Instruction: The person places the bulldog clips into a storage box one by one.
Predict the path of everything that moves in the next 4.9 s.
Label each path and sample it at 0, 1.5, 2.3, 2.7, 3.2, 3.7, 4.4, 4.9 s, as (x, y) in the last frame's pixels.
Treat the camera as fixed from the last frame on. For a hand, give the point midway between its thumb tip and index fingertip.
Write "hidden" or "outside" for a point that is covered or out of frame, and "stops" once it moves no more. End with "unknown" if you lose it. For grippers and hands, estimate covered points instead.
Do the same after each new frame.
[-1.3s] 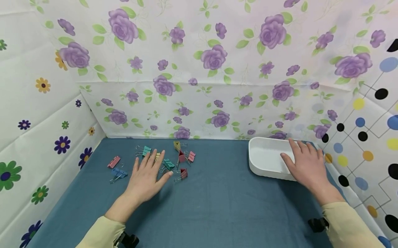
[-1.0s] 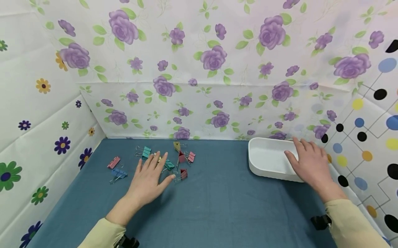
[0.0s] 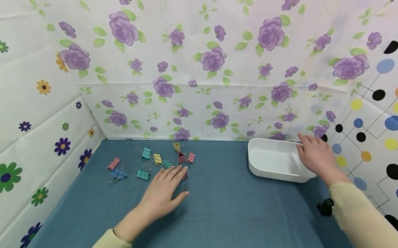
white plastic storage box: (282, 160) (282, 160) (279, 160) (271, 162) (261, 165) (256, 168) (253, 173) (252, 174)
left hand: (186, 178) (196, 192) (188, 190) (182, 188) (176, 183) (171, 176) (167, 170) (170, 168)
right hand: (292, 138) (308, 154) (303, 156) (295, 157) (284, 159) (281, 162) (277, 166) (276, 165)

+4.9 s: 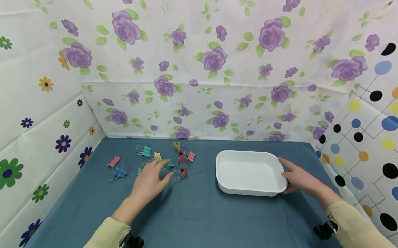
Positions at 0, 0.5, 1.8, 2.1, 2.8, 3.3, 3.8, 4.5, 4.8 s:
pink bulldog clip: (183, 173) (183, 173) (184, 173) (184, 173) (190, 167) (198, 163) (209, 159) (224, 159) (231, 163)
left hand: (170, 166) (175, 168) (180, 170) (180, 171) (187, 167) (194, 163) (205, 160) (220, 160) (226, 162)

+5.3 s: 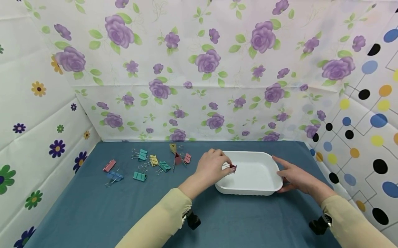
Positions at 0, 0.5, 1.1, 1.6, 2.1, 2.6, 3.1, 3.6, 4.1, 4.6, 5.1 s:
pink bulldog clip: (233, 168) (227, 180) stops
left hand: (229, 167) (231, 167) (229, 161) (224, 157) (204, 153) (191, 152) (180, 152) (170, 151) (161, 154) (155, 159) (157, 162)

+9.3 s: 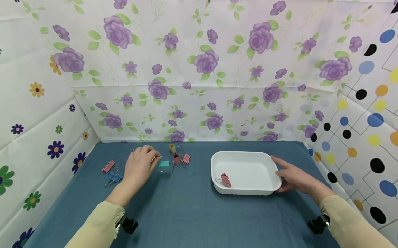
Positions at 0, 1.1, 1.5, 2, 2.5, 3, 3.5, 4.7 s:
teal bulldog clip: (164, 164) (175, 162) (179, 161) (186, 159) (193, 159) (203, 159) (214, 160) (233, 164)
left hand: (159, 157) (169, 155) (173, 154) (181, 152) (189, 152) (198, 151) (209, 152) (229, 155)

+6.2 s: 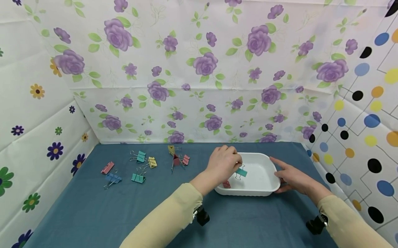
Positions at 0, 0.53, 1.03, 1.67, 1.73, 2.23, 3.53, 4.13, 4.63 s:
teal bulldog clip: (242, 172) (234, 181) stops
left hand: (237, 163) (240, 163) (241, 160) (241, 158) (240, 158) (229, 155) (201, 152) (192, 152) (182, 153)

